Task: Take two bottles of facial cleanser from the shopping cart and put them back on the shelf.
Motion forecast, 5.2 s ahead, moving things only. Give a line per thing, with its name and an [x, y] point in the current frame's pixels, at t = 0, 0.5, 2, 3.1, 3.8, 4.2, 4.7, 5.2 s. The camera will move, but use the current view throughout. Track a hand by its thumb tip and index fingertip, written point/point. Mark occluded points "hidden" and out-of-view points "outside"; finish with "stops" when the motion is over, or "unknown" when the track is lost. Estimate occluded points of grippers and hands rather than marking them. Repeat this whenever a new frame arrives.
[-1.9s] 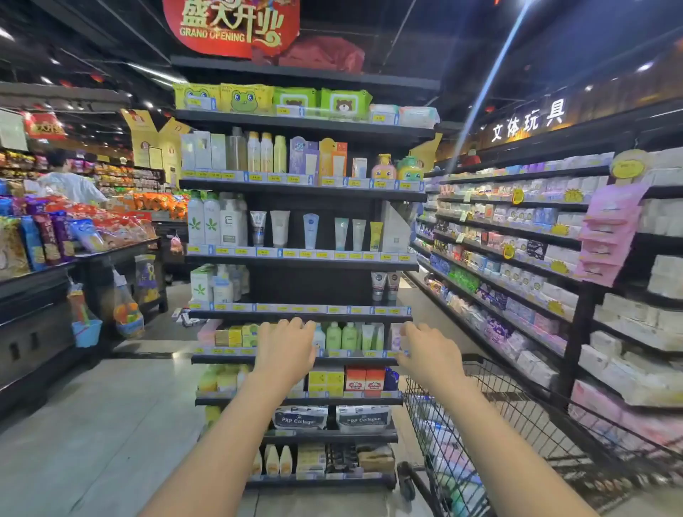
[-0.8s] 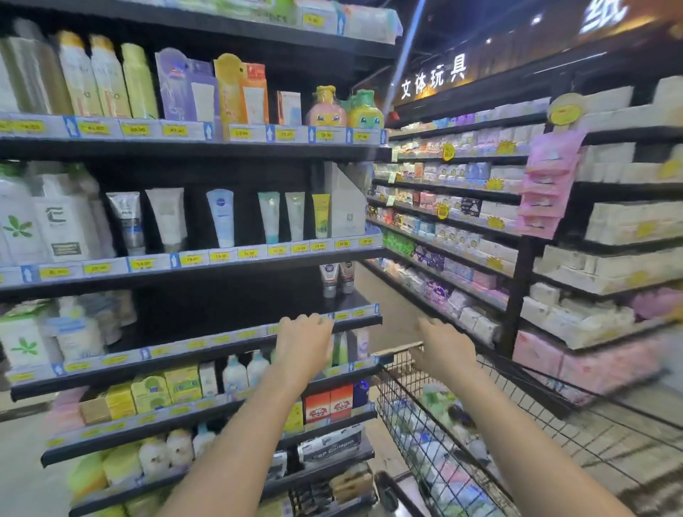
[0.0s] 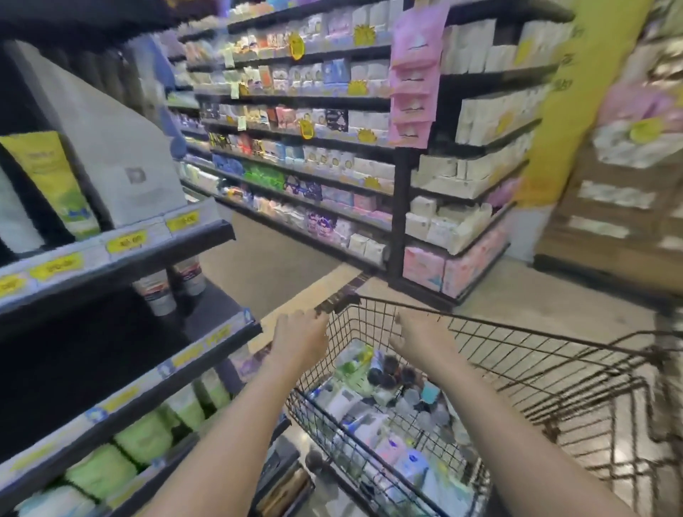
pale blue L'Oreal Men Expert tube: [376, 366] [376, 366] [384, 368] [379, 269] [314, 157] [200, 156] [72, 162] [81, 162]
orange L'Oreal Men Expert tube: hidden [392, 346] [411, 376] [418, 279] [375, 161] [293, 152] [198, 149] [171, 162]
left hand: [324, 327]/[323, 315] [354, 321]/[359, 314] [393, 359]/[379, 361] [381, 277]/[375, 270] [326, 178]/[306, 161] [220, 179]/[187, 157] [104, 177]/[45, 157] [107, 177]/[62, 155]
right hand: [392, 334]/[397, 318] [403, 338]/[413, 333] [406, 365]/[412, 379] [410, 289]/[420, 288] [367, 180]/[379, 168] [287, 177]/[292, 160] [188, 175]/[203, 156] [165, 185]/[178, 161]

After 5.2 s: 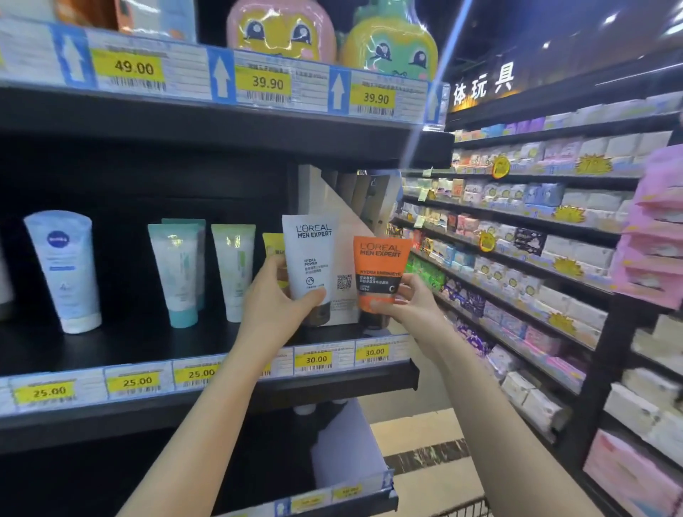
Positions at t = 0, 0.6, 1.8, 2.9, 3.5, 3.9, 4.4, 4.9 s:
pale blue L'Oreal Men Expert tube: [309, 269] [308, 274] [308, 264] [319, 289] [333, 291] stops
left hand: [323, 287]/[299, 259] [322, 294]/[295, 267] [293, 290]/[277, 266] [256, 327]/[250, 324] [255, 336]/[248, 324] [255, 336]/[251, 324] [340, 318]/[336, 295] [571, 410]/[567, 384]
right hand: [365, 301]/[384, 278] [365, 310]/[379, 288] [313, 285]/[319, 266] [327, 302]/[342, 288] [336, 305]/[354, 315] [337, 307]/[351, 317] [431, 313]/[440, 306] [659, 446]/[675, 436]

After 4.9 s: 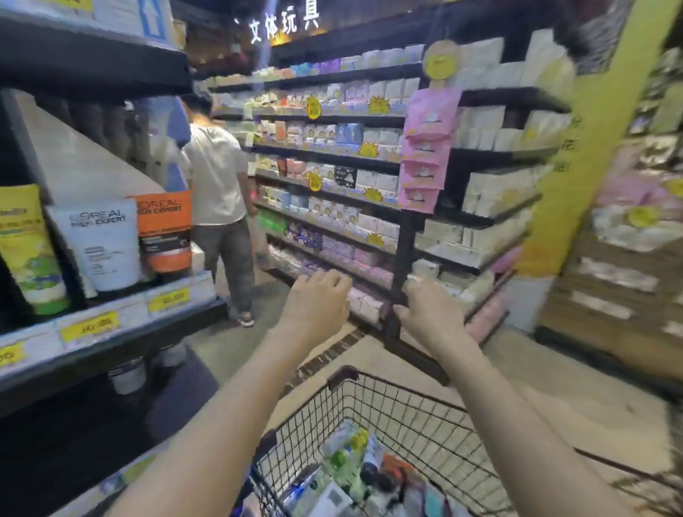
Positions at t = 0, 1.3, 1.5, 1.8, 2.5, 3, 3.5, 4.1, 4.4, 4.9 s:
white cleanser tube with teal cap: hidden [435, 500] [435, 500] [435, 500] [437, 502] [432, 460] [414, 366] [368, 281] [296, 262] [3, 275]
green-topped cleanser tube with white cap: hidden outside outside outside outside [471, 494] [468, 403] [437, 297] [381, 270] [196, 257]
left hand: [345, 294]/[344, 277] [425, 464]/[429, 452] [427, 474]/[425, 467] [435, 484]/[421, 489] [440, 500]/[431, 501] [433, 470]/[426, 466] [414, 383]/[411, 369] [376, 299]/[362, 277] [316, 284]/[286, 262] [42, 307]/outside
right hand: [395, 298]/[404, 289] [486, 501]/[497, 499] [477, 509]/[490, 516] [468, 516]/outside outside [466, 494]/[467, 493] [449, 408]/[458, 408] [423, 320]/[430, 308] [371, 300]/[376, 282] [185, 301]/[189, 277]

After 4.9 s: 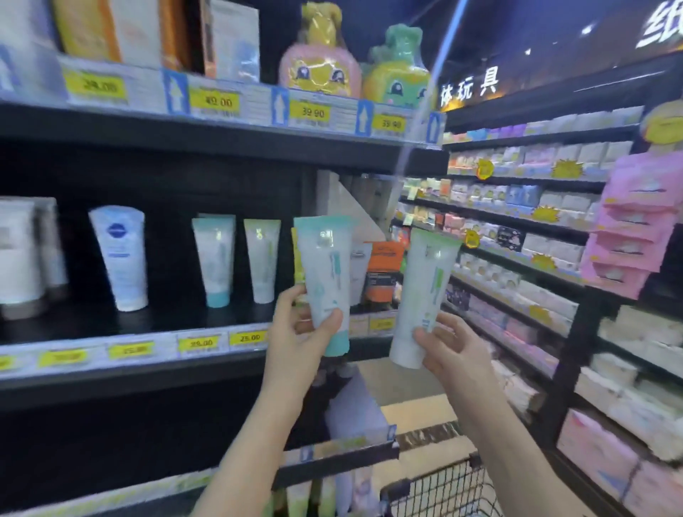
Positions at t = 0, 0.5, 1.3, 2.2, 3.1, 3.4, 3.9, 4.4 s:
white cleanser tube with teal cap: [327, 285] [195, 252] [164, 252] [162, 252] [212, 262] [214, 267] stops
green-topped cleanser tube with white cap: [423, 297] [303, 259] [260, 270] [266, 269] [258, 268] stops
left hand: [338, 309]/[316, 283] [210, 274]/[185, 247] [182, 272]/[157, 250] [179, 271]/[153, 251] [220, 281]/[203, 264] [220, 289]/[202, 271] [219, 289]/[205, 272] [207, 289]/[186, 272]
right hand: [412, 330]/[416, 312] [290, 283]/[301, 271] [255, 292]/[275, 278] [261, 287]/[280, 280] [243, 331]/[254, 323] [243, 331]/[255, 324] [242, 334]/[253, 328] [242, 334]/[252, 319]

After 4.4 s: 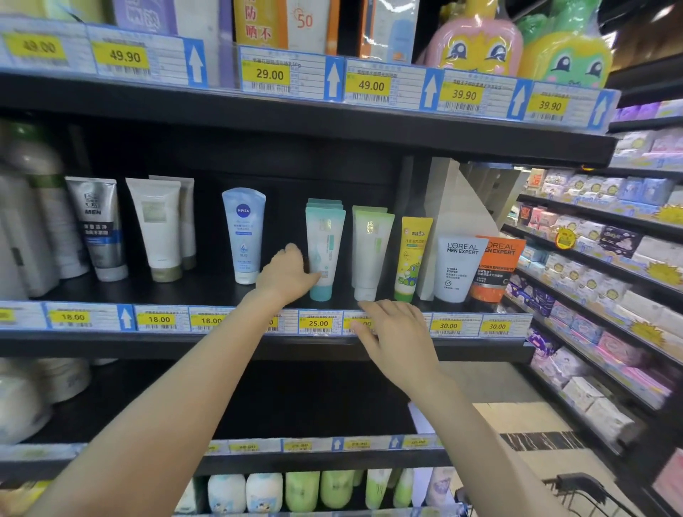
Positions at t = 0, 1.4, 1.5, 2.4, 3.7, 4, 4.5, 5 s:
left hand: [319, 272]/[298, 253] outside outside outside outside outside outside outside
right hand: [355, 319]/[361, 306] outside outside outside outside outside outside outside

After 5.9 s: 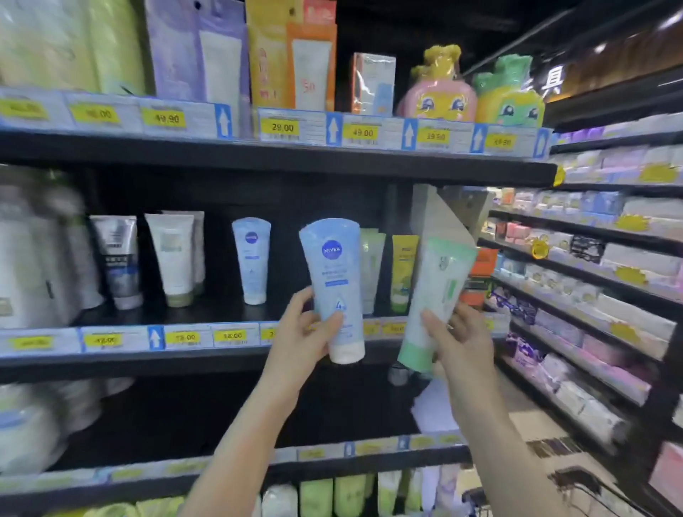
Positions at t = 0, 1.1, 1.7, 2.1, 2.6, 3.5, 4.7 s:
light blue Nivea tube with white cap: [336, 289] [222, 249] [225, 253] [227, 255] [246, 260] [248, 269] [244, 260]
pale green cleanser tube with green cap: [435, 304] [291, 270] stops
left hand: [341, 312]/[328, 284] [231, 267]/[220, 248] [233, 268]/[222, 249] [234, 271]/[222, 250] [249, 278]/[238, 259] [247, 287]/[239, 267] [269, 300]/[259, 288]
right hand: [422, 310]/[434, 296] [283, 274]/[303, 268] [284, 277]/[302, 278] [287, 277]/[297, 275] [276, 318]/[292, 324] [272, 312]/[289, 327] [321, 296]/[326, 281]

